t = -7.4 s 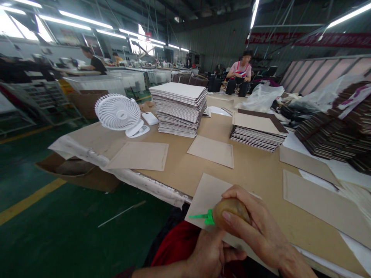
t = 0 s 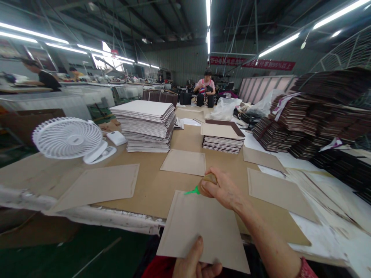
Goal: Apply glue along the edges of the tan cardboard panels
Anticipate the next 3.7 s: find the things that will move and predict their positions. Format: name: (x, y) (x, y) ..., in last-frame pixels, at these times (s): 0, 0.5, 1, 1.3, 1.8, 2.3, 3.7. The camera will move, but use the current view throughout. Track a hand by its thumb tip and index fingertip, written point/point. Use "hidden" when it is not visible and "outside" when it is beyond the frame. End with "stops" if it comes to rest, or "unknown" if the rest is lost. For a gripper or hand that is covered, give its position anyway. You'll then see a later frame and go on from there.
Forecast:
glue bottle with green nozzle: (206, 185) (242, 192) (278, 211) (274, 209) (266, 204) (281, 228) (302, 263)
right hand: (208, 182)/(208, 179) (243, 200)/(239, 189) (275, 203)/(274, 201) (270, 203)/(269, 200) (264, 199)/(263, 196) (277, 220)/(275, 218) (294, 252)/(291, 244)

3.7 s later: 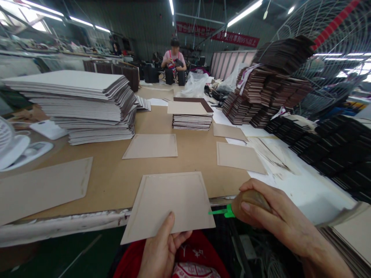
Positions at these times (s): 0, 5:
tan cardboard panel: (171, 204) (294, 168)
tan cardboard panel: (356, 233) (246, 154)
left hand: (177, 215)/(169, 204) (246, 184)/(228, 179)

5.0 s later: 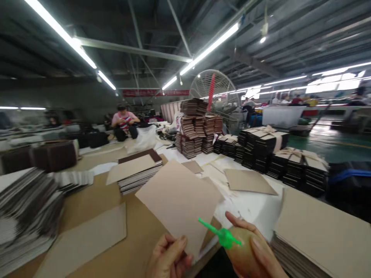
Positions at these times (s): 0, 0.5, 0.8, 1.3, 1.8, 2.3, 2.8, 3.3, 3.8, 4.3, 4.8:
glue bottle with green nozzle: hidden (161, 275) (164, 266) outside outside (162, 225) (155, 252) outside outside outside outside
tan cardboard panel: (179, 202) (162, 236) (150, 262) outside outside outside outside outside outside outside outside

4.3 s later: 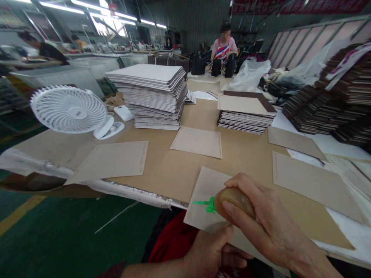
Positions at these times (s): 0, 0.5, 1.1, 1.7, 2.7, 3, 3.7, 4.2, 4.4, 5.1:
glue bottle with green nozzle: (231, 204) (231, 187) (233, 169) (247, 172) (289, 189) (259, 175) (248, 169) (307, 192) (319, 196) (328, 206)
left hand: (238, 228)/(246, 233) (235, 224)/(241, 226) (234, 221)/(243, 229) (236, 224)/(241, 227) (237, 225)/(240, 229) (233, 224)/(241, 232) (238, 226)/(239, 228) (239, 229)/(236, 228) (240, 229)/(236, 228) (240, 231)/(233, 226)
right hand: (228, 203)/(229, 198) (228, 183)/(231, 184) (231, 164)/(232, 162) (246, 166)/(246, 164) (287, 182)/(286, 181) (255, 169)/(255, 166) (247, 166)/(248, 163) (304, 185)/(304, 185) (318, 189)/(315, 188) (326, 199)/(326, 201)

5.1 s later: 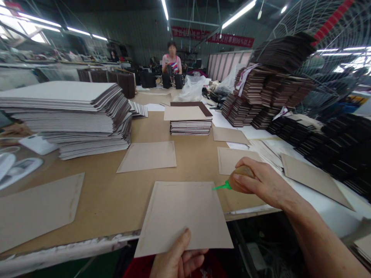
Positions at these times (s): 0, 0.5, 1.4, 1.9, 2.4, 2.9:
glue bottle with green nozzle: (241, 179) (242, 176) (254, 198) (260, 211) (260, 211) (276, 235)
right hand: (238, 175)/(240, 176) (239, 172)/(239, 171) (251, 195)/(250, 192) (255, 206)/(254, 202) (255, 206)/(255, 202) (266, 228)/(267, 225)

